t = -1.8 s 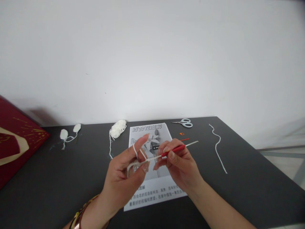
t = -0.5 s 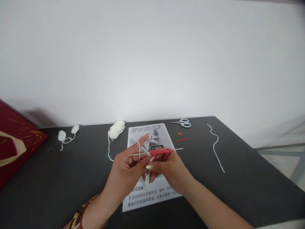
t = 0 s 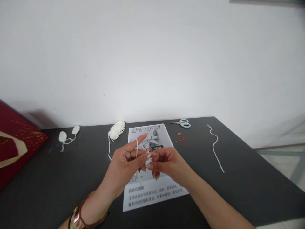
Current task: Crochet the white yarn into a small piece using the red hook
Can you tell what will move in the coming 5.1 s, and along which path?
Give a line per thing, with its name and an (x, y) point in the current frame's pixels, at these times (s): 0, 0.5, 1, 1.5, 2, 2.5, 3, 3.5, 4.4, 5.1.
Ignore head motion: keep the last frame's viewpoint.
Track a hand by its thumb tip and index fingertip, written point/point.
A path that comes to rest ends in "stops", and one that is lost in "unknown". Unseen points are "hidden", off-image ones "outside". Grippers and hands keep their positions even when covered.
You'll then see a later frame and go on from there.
red crochet hook: (151, 150) (154, 146) (157, 154) (157, 154) (158, 152) (159, 149) (169, 145) (176, 144) (185, 149) (176, 147)
white yarn crochet work in progress: (147, 161) (149, 160) (152, 168) (152, 163) (152, 162) (148, 159) (151, 163) (152, 165) (152, 166) (146, 160)
left hand: (154, 154)/(147, 134) (155, 155)/(151, 139) (159, 167)/(155, 140) (155, 160)/(150, 137) (154, 160)/(151, 137) (151, 158)/(145, 135) (156, 162)/(148, 137) (156, 164)/(151, 140) (158, 164)/(152, 141) (153, 157)/(144, 134)
right hand: (146, 167)/(150, 168) (149, 163)/(150, 167) (159, 147)/(153, 148) (159, 145)/(156, 151) (162, 141)/(158, 151) (163, 142)/(159, 147) (174, 135)/(172, 143) (181, 134)/(178, 143) (188, 146)/(182, 151) (180, 144)/(174, 147)

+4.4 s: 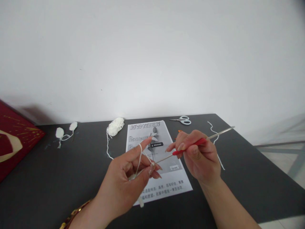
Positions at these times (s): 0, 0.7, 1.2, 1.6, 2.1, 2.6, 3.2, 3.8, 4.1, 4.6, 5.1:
red crochet hook: (189, 147) (178, 145) (171, 145) (161, 166) (163, 168) (187, 147) (169, 142) (172, 142) (164, 165) (171, 142) (176, 143)
white yarn crochet work in progress: (152, 165) (145, 159) (139, 148) (137, 146) (139, 143) (143, 155) (146, 151) (146, 149) (145, 146) (147, 152) (149, 161)
left hand: (158, 163)/(152, 139) (153, 156)/(143, 131) (144, 146)/(136, 127) (141, 142)/(134, 126) (143, 143)/(132, 123) (148, 154)/(148, 131) (152, 151)/(151, 132) (150, 151)/(143, 131) (147, 147)/(139, 129) (152, 152)/(139, 128) (150, 161)/(147, 133)
right hand: (192, 144)/(185, 149) (182, 141)/(176, 144) (166, 146)/(166, 139) (161, 166)/(149, 161) (159, 167)/(151, 160) (182, 145)/(176, 149) (170, 133)/(164, 141) (171, 135)/(165, 141) (160, 163)/(152, 156) (169, 136)/(164, 143) (175, 134)/(172, 144)

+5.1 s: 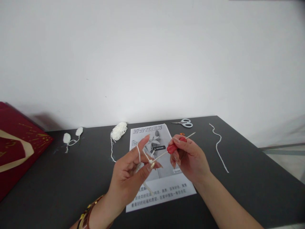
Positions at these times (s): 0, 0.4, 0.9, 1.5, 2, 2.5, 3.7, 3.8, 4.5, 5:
red crochet hook: (175, 146) (179, 146) (179, 146) (185, 152) (180, 154) (163, 149) (163, 153) (165, 152) (162, 151) (164, 148)
white yarn crochet work in progress: (151, 163) (150, 163) (150, 162) (148, 159) (145, 155) (146, 161) (149, 161) (150, 158) (140, 161) (144, 160)
left hand: (152, 163)/(148, 137) (151, 164)/(146, 136) (151, 163)/(145, 137) (149, 161)/(143, 136) (146, 154)/(132, 129) (149, 160)/(137, 130) (153, 162)/(148, 133) (152, 159)/(148, 133) (149, 157)/(141, 133) (150, 157)/(142, 133)
right hand: (174, 138)/(172, 146) (177, 139)/(174, 146) (176, 137)/(174, 145) (181, 146)/(176, 151) (178, 149)/(173, 149) (165, 143)/(163, 146) (161, 154)/(158, 152) (164, 152)/(159, 150) (163, 147)/(159, 149) (166, 145)/(162, 146)

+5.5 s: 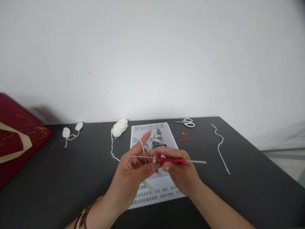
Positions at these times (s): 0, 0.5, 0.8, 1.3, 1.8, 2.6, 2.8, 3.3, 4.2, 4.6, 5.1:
red crochet hook: (171, 160) (175, 155) (174, 154) (175, 153) (180, 151) (190, 149) (192, 151) (194, 162) (188, 167) (172, 179) (176, 149)
white yarn crochet work in progress: (153, 162) (152, 159) (153, 160) (152, 162) (150, 163) (148, 161) (147, 159) (145, 157) (142, 154) (140, 159) (150, 153)
left hand: (159, 161)/(150, 133) (158, 157)/(154, 133) (155, 161)/(149, 132) (156, 163)/(150, 132) (156, 161)/(147, 132) (153, 159)/(144, 132) (152, 158)/(144, 132) (149, 158)/(140, 131) (149, 153)/(139, 130) (148, 154)/(146, 139) (151, 154)/(144, 129)
right hand: (163, 164)/(158, 153) (172, 153)/(164, 151) (174, 152)/(167, 149) (173, 153)/(168, 152) (178, 150)/(172, 154) (186, 149)/(181, 152) (185, 152)/(179, 153) (178, 162)/(174, 160) (169, 164)/(167, 160) (160, 174)/(156, 168) (170, 150)/(168, 142)

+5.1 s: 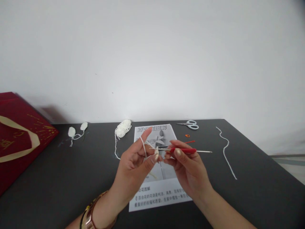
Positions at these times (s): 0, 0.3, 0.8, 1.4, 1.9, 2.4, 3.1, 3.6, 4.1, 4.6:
red crochet hook: (183, 150) (182, 163) (179, 152) (171, 151) (175, 151) (171, 146) (170, 144) (174, 145) (176, 151) (181, 162)
white yarn crochet work in progress: (155, 153) (162, 161) (160, 157) (154, 162) (155, 164) (151, 160) (151, 155) (156, 155) (160, 154) (164, 161)
left hand: (157, 155)/(150, 129) (165, 161)/(161, 135) (164, 156)/(160, 135) (161, 150)/(155, 132) (162, 152)/(160, 138) (160, 149)/(161, 142) (165, 154)/(163, 141) (166, 153)/(158, 134) (162, 154)/(160, 130) (163, 162)/(161, 131)
right hand: (176, 151)/(174, 143) (169, 163)/(167, 157) (175, 153)/(170, 149) (164, 154)/(157, 144) (156, 168)/(157, 165) (161, 153)/(160, 154) (166, 148)/(167, 151) (171, 147)/(170, 150) (167, 150)/(168, 156) (162, 158)/(167, 163)

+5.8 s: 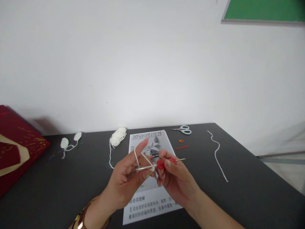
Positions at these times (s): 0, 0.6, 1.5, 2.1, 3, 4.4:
red crochet hook: (166, 163) (166, 169) (183, 158) (188, 161) (167, 163) (168, 161)
white yarn crochet work in progress: (152, 169) (154, 179) (149, 176) (147, 174) (150, 171) (147, 173)
left hand: (149, 172)/(146, 140) (150, 183)/(149, 147) (148, 181)/(147, 149) (146, 180)/(147, 154) (152, 173)/(149, 145) (148, 178)/(143, 149)
right hand: (164, 160)/(161, 156) (168, 152)/(166, 165) (186, 148)/(182, 160) (192, 153)/(186, 164) (159, 166)/(160, 162) (166, 158)/(168, 161)

